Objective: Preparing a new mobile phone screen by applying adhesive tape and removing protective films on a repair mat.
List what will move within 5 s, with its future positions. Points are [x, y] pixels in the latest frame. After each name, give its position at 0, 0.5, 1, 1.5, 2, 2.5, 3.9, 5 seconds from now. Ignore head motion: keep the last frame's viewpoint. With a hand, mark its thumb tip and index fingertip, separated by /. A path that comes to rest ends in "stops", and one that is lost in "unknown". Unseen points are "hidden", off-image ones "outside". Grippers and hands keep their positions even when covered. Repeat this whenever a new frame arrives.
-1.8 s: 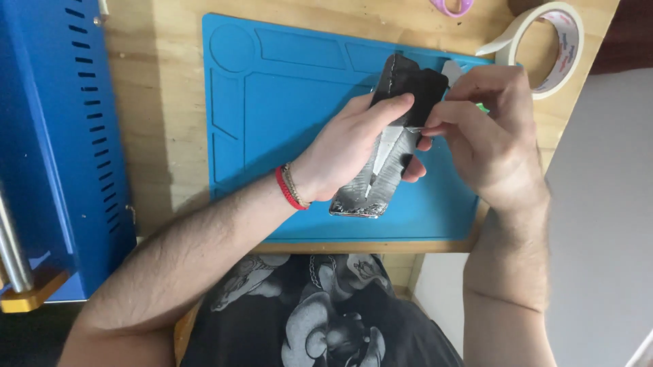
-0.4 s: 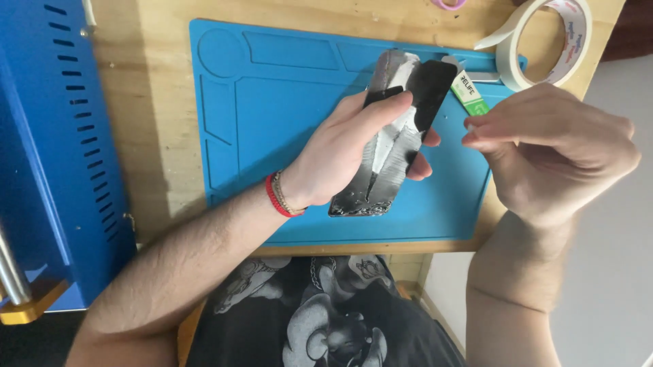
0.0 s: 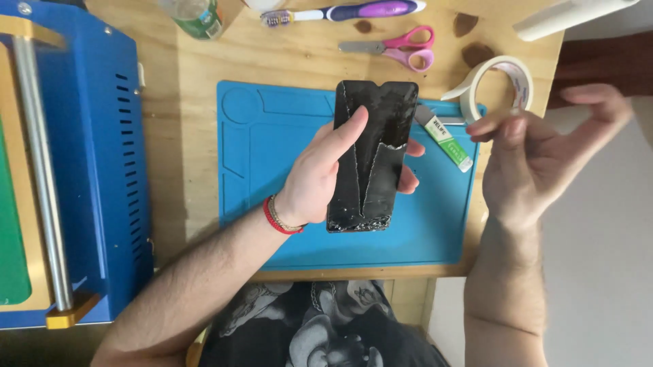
cracked black phone screen: [369, 156] [361, 148] [366, 161] [359, 150] [359, 143] [389, 176] [389, 169] [414, 178]
left hand: [362, 109]/[415, 120] [356, 100]/[401, 115] [402, 131]/[423, 131] [351, 105]/[380, 90] [349, 109]/[387, 101] [382, 143]/[417, 133] [371, 130]/[380, 147] [405, 193]/[409, 178]
right hand: [518, 111]/[565, 105] [423, 145]/[448, 134] [425, 121]/[430, 112] [395, 142]/[408, 133] [405, 134]/[403, 134] [417, 147]/[408, 162] [423, 146]/[405, 143] [355, 199]/[470, 133]

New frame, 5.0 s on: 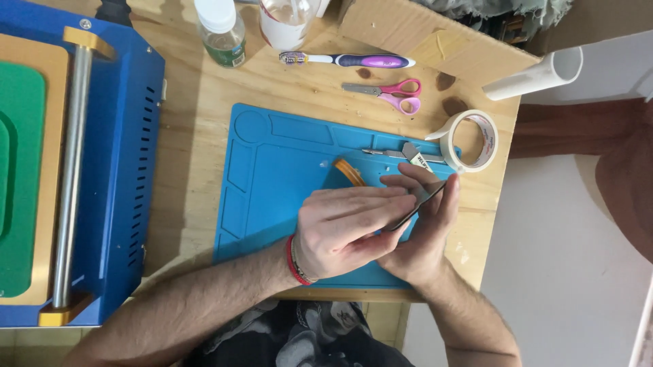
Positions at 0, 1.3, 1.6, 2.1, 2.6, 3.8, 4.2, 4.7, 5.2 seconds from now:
cracked black phone screen: [413, 209] [388, 178] [391, 164] [424, 152] [421, 166] [413, 174] [413, 175] [409, 175] [406, 175]
left hand: [408, 220]/[415, 205] [377, 187]/[401, 151] [373, 159]/[369, 153] [378, 172]/[366, 172] [405, 212]/[394, 216] [406, 210]/[417, 224] [406, 214]/[418, 217] [403, 214]/[414, 216] [404, 215]/[414, 223]
right hand: [353, 225]/[462, 175] [381, 186]/[406, 153] [386, 223]/[442, 162] [425, 185]/[423, 162] [417, 180]/[422, 147] [379, 205]/[409, 148] [384, 200]/[407, 147] [389, 189]/[399, 148] [374, 199]/[403, 148]

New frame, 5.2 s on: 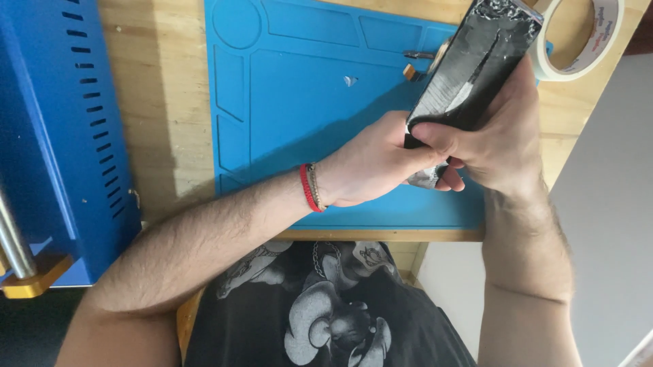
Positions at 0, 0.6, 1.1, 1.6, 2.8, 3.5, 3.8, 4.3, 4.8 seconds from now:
cracked black phone screen: [465, 92] [465, 89] [462, 94] [461, 93] [446, 104] [397, 138] [401, 149] stops
left hand: [454, 152]/[466, 161] [449, 151]/[462, 158] [449, 155]/[462, 165] [450, 150]/[460, 164] [445, 185]/[455, 91] [436, 83]/[479, 86] [467, 94]/[459, 142] [465, 94]/[463, 139] [458, 89]/[457, 138]
right hand: [413, 129]/[465, 49] [431, 117]/[468, 57] [412, 134]/[456, 52] [413, 123]/[459, 61] [455, 103]/[508, 70] [437, 151]/[438, 168] [434, 142]/[419, 152] [435, 135]/[418, 145] [423, 150]/[411, 139]

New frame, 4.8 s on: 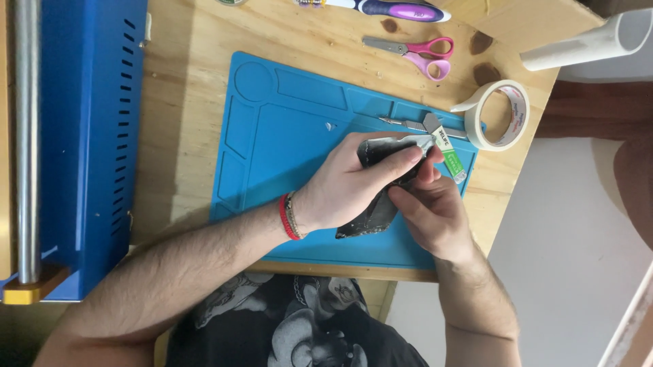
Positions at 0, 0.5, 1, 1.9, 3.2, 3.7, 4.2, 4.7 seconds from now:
cracked black phone screen: [381, 188] [384, 190] [379, 189] [382, 182] [377, 184] [379, 186] [378, 179] [371, 174]
left hand: [426, 145]/[425, 179] [429, 147]/[427, 184] [428, 150]/[421, 187] [423, 144]/[424, 176] [422, 134]/[425, 172] [416, 135]/[434, 157] [404, 128]/[430, 138] [394, 124]/[418, 135]
right hand: [396, 193]/[387, 184] [409, 187]/[393, 180] [396, 188]/[384, 182] [404, 180]/[386, 167] [419, 173]/[393, 162] [412, 193]/[393, 181] [413, 184]/[421, 198] [400, 173]/[401, 167]

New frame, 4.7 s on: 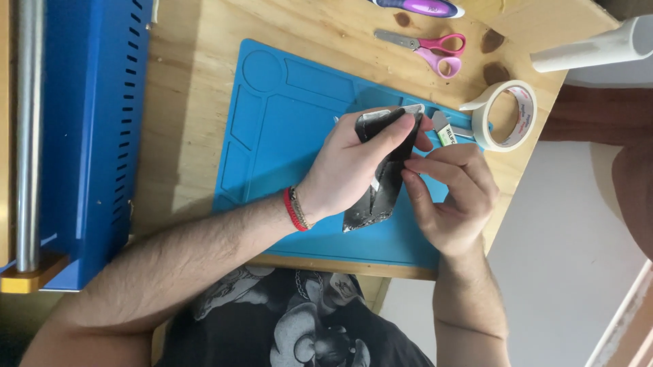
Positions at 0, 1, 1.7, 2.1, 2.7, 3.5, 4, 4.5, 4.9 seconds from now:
cracked black phone screen: [382, 169] [401, 166] [395, 162] [412, 172] [412, 168] [407, 168] [414, 177] [410, 176] [408, 171]
left hand: [411, 119]/[433, 131] [378, 101]/[451, 120] [366, 134]/[384, 108] [404, 141]/[454, 147] [423, 137]/[409, 165] [416, 141]/[430, 138] [426, 155]/[432, 154] [422, 155]/[429, 141] [427, 137]/[408, 171]
right hand: [411, 169]/[412, 163] [417, 173]/[396, 161] [407, 176]/[413, 160] [420, 170]/[405, 170] [422, 171]/[410, 147] [438, 170]/[422, 140] [455, 152]/[424, 170] [448, 157]/[418, 148] [431, 162]/[413, 167]

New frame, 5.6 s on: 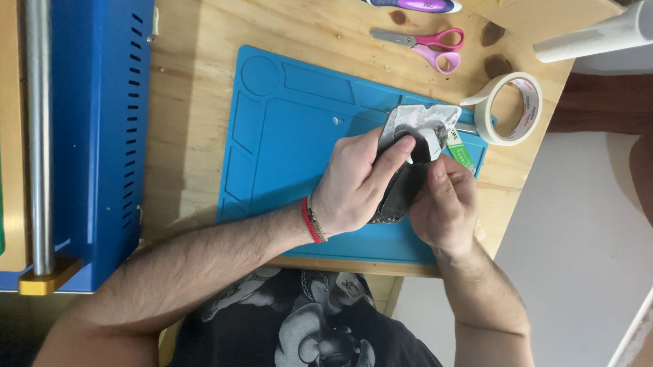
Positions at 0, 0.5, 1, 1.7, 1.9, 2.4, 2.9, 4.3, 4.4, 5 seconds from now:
cracked black phone screen: [406, 165] [410, 167] [414, 170] [415, 170] [411, 170] [417, 171] [414, 171] [429, 185] [431, 189] [422, 188]
left hand: [408, 130]/[395, 164] [411, 132]/[394, 170] [415, 141]/[399, 174] [419, 140]/[401, 174] [412, 139]/[400, 173] [413, 143]/[406, 174] [416, 145]/[413, 174] [437, 165]/[406, 196] [444, 169]/[405, 199] [443, 160]/[408, 195]
right hand: [437, 165]/[416, 169] [435, 166]/[420, 172] [406, 178]/[408, 168] [409, 180]/[411, 168] [425, 177]/[419, 173] [466, 144]/[427, 152] [485, 140]/[426, 132] [499, 185]/[459, 114] [468, 180]/[463, 124] [444, 160]/[453, 154]

